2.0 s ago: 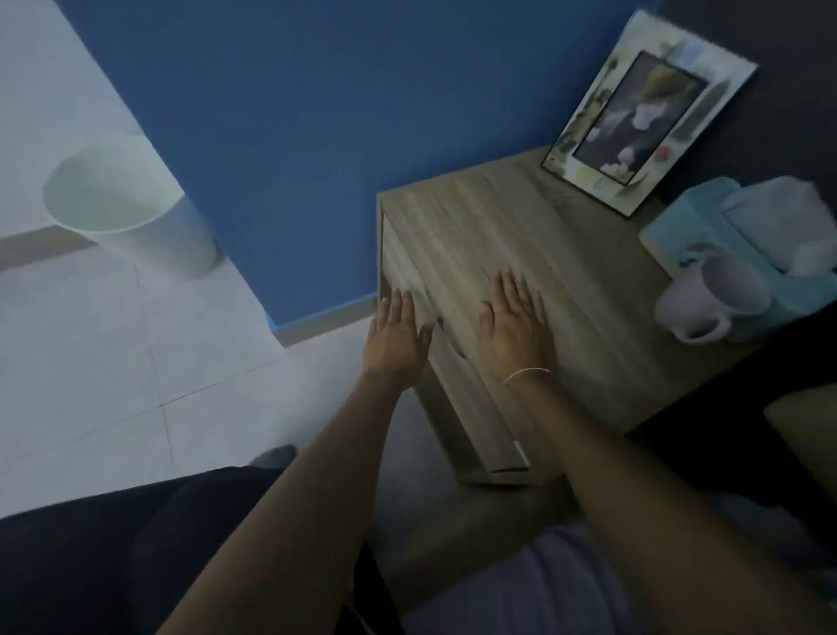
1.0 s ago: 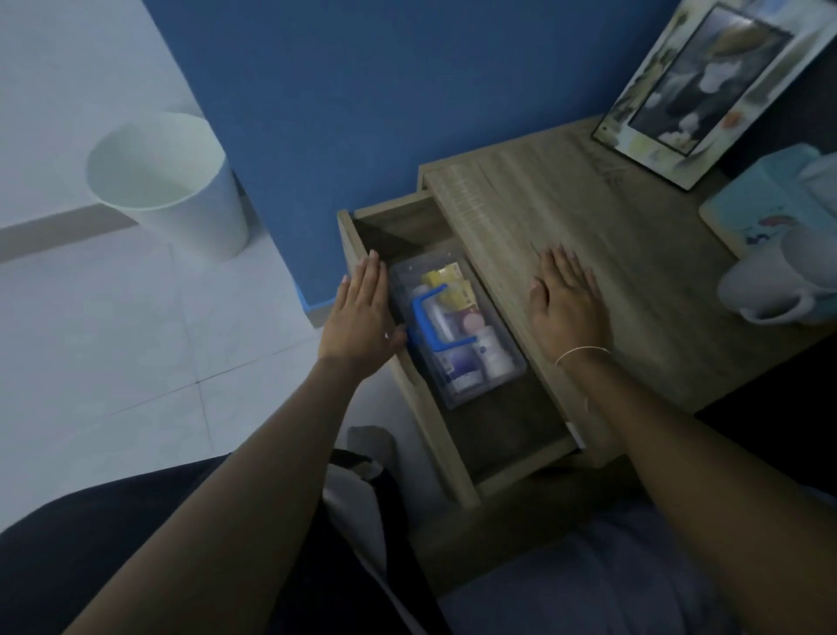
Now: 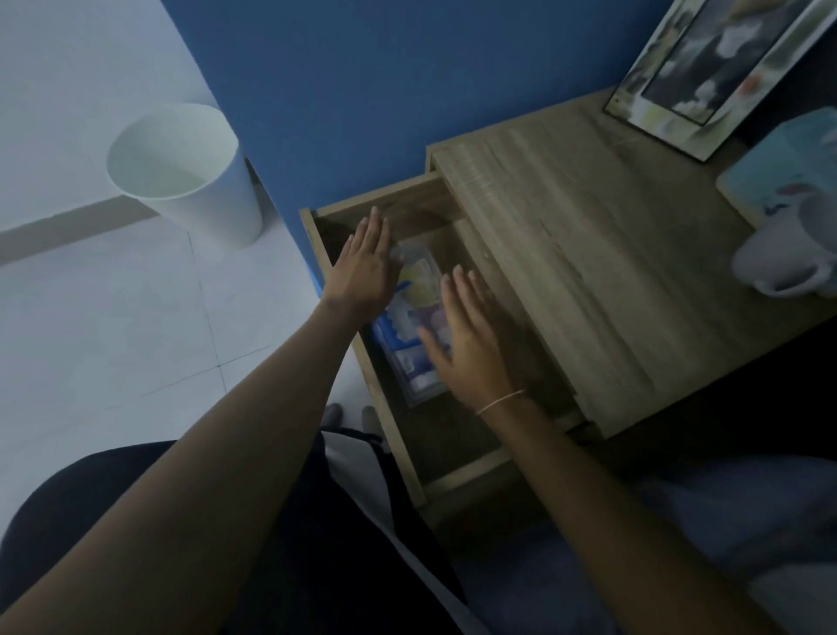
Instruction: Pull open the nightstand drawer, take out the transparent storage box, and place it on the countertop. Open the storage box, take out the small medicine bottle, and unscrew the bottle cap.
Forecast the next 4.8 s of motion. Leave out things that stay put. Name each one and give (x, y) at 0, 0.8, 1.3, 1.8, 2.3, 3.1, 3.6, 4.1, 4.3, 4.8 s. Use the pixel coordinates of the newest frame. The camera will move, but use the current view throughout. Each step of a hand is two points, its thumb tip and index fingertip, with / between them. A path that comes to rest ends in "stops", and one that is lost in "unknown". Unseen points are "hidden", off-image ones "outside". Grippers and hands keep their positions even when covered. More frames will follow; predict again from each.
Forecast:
transparent storage box with blue handle: (418, 325) (416, 299) (470, 194) (553, 219) (576, 177) (582, 129) (570, 131) (570, 133) stops
round pink bottle cap: (441, 318) (438, 302) (505, 184) (571, 200) (585, 167) (585, 116) stops
left hand: (402, 256)/(384, 216) (424, 232)/(389, 254) (454, 93)/(411, 118) (498, 157)/(469, 132) (538, 180)/(537, 133) (539, 130)/(524, 78) (557, 145)/(539, 171) (557, 155)/(538, 172) (549, 162)/(540, 172) (509, 151)/(484, 103)
right hand: (419, 324)/(445, 274) (394, 373)/(455, 285) (480, 289)/(543, 144) (587, 286)/(620, 172) (584, 209)/(626, 158) (588, 181)/(673, 127) (579, 224)/(656, 174) (575, 229)/(663, 172) (571, 230)/(658, 173) (591, 237)/(681, 174)

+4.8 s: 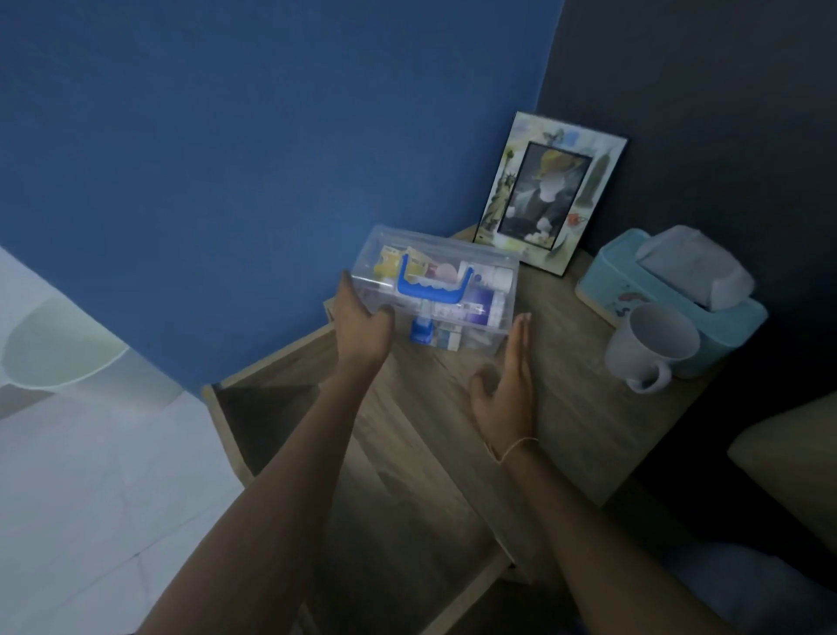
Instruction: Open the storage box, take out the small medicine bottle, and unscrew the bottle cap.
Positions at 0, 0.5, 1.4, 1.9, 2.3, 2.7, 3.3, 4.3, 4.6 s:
small clear medicine bottle: hidden hidden hidden hidden hidden (443, 317) (466, 471) (508, 453) (508, 433)
round pink bottle cap: (446, 272) (446, 272) (446, 272) (450, 271) (450, 271) (451, 312) (478, 468) (519, 450) (518, 428)
left hand: (384, 311)/(356, 273) (383, 232)/(357, 173) (422, 273)/(422, 242) (450, 273)/(446, 269) (454, 270)/(443, 259) (458, 317)/(455, 304) (482, 479)/(491, 433) (523, 466)/(513, 425) (534, 438)/(492, 413)
right hand: (476, 367)/(527, 312) (520, 247)/(548, 209) (510, 374)/(532, 345) (493, 381)/(513, 350) (494, 385)/(516, 353) (497, 384)/(512, 356) (485, 442)/(460, 446) (526, 429)/(490, 446) (532, 422)/(483, 418)

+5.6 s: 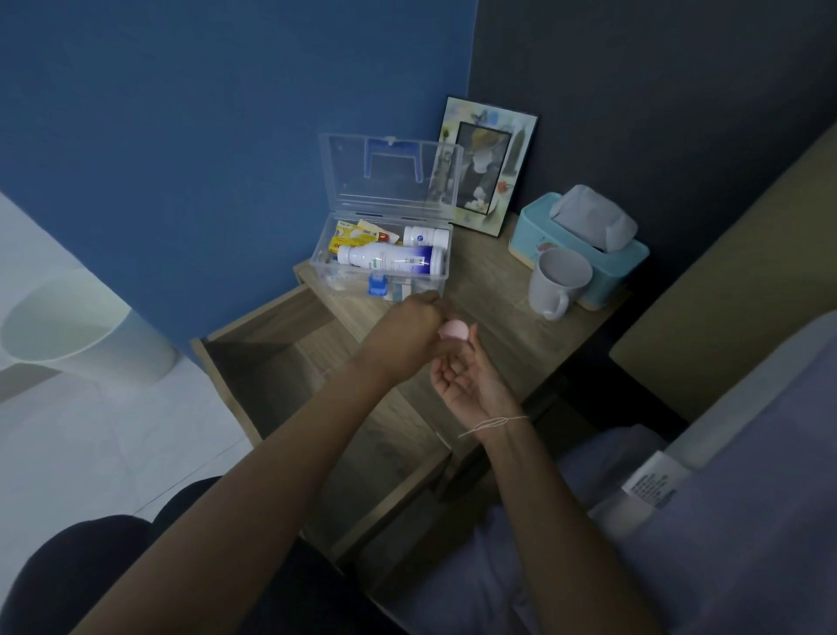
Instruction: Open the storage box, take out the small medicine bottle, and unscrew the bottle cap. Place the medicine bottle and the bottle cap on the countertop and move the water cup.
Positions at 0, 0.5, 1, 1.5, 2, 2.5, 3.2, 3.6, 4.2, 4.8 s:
small clear medicine bottle: (451, 339) (457, 345) (457, 339) (454, 375) (458, 378) stops
round pink bottle cap: (454, 330) (458, 336) (458, 316) (422, 356) (426, 368) stops
white mug: (558, 280) (558, 280) (558, 280) (558, 280) (558, 280) (558, 280) (557, 280) (544, 286) (483, 324) (476, 327)
left hand: (463, 343)/(448, 321) (452, 348)/(474, 313) (463, 312)/(444, 310) (425, 363)/(423, 344) (431, 369)/(427, 363) (433, 377)/(427, 356) (429, 317)/(417, 270) (421, 324)/(413, 279) (417, 368)/(407, 338) (405, 364)/(397, 332)
right hand: (466, 325)/(439, 333) (464, 325)/(437, 328) (464, 333)/(446, 329) (446, 379)/(449, 366) (451, 385)/(458, 369) (446, 389)/(465, 366) (542, 293)/(561, 298) (542, 297)/(542, 314) (483, 344)/(490, 359) (480, 347)/(516, 337)

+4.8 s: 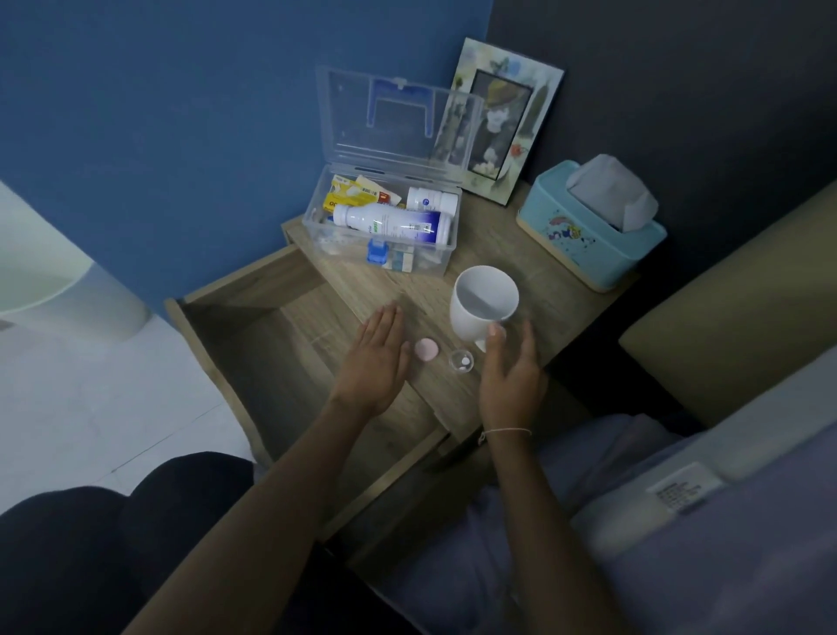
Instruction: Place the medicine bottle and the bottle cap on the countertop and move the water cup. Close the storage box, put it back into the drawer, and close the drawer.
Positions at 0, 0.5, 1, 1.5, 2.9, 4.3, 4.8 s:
transparent storage box with blue handle: (385, 215) (385, 215) (389, 212) (390, 208) (386, 212) (381, 215) (285, 288)
left hand: (406, 340)/(397, 304) (363, 219)/(346, 179) (352, 95)/(340, 48) (329, 208)/(324, 178) (365, 228)/(355, 198) (315, 183)/(303, 180) (225, 244)/(201, 226)
right hand: (490, 327)/(526, 318) (448, 185)/(491, 155) (449, 110)/(473, 104) (426, 201)/(444, 179) (426, 226)/(440, 196) (410, 194)/(427, 201) (296, 303)/(324, 286)

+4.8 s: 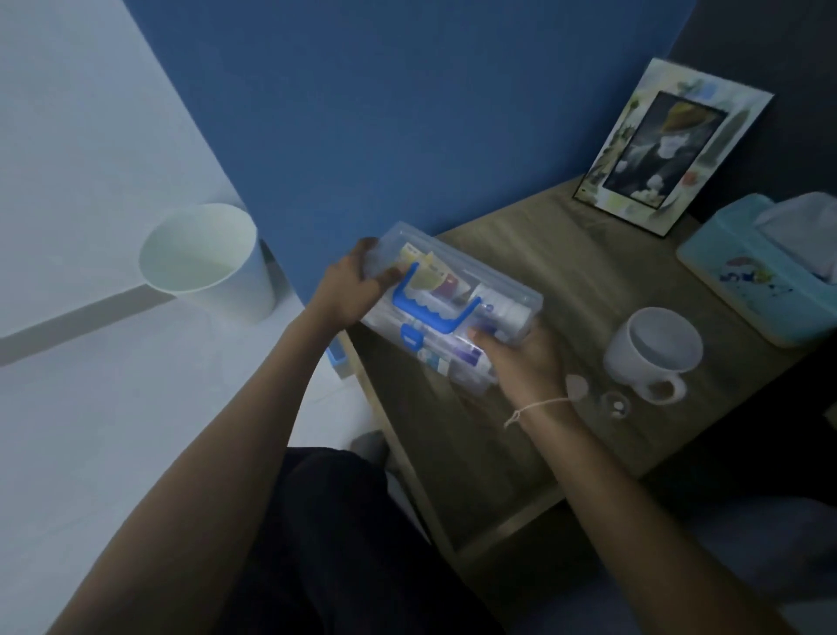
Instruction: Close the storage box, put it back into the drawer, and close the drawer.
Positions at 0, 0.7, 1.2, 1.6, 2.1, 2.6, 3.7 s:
wooden nightstand drawer: (447, 412) (447, 412) (447, 412) (447, 412) (447, 412) (462, 402) (499, 375)
transparent storage box with blue handle: (447, 309) (443, 384) (443, 387) (436, 384) (439, 383) (439, 383) hidden
left hand: (405, 264)/(377, 242) (420, 354)/(400, 313) (430, 363)/(416, 314) (426, 379)/(421, 339) (419, 352)/(409, 312) (367, 323)/(334, 300) (437, 301)/(441, 283)
right hand: (469, 329)/(490, 314) (440, 425)/(491, 399) (449, 425)/(503, 387) (455, 413)/(482, 379) (456, 372)/(470, 339) (494, 290)/(498, 265) (495, 288)/(498, 263)

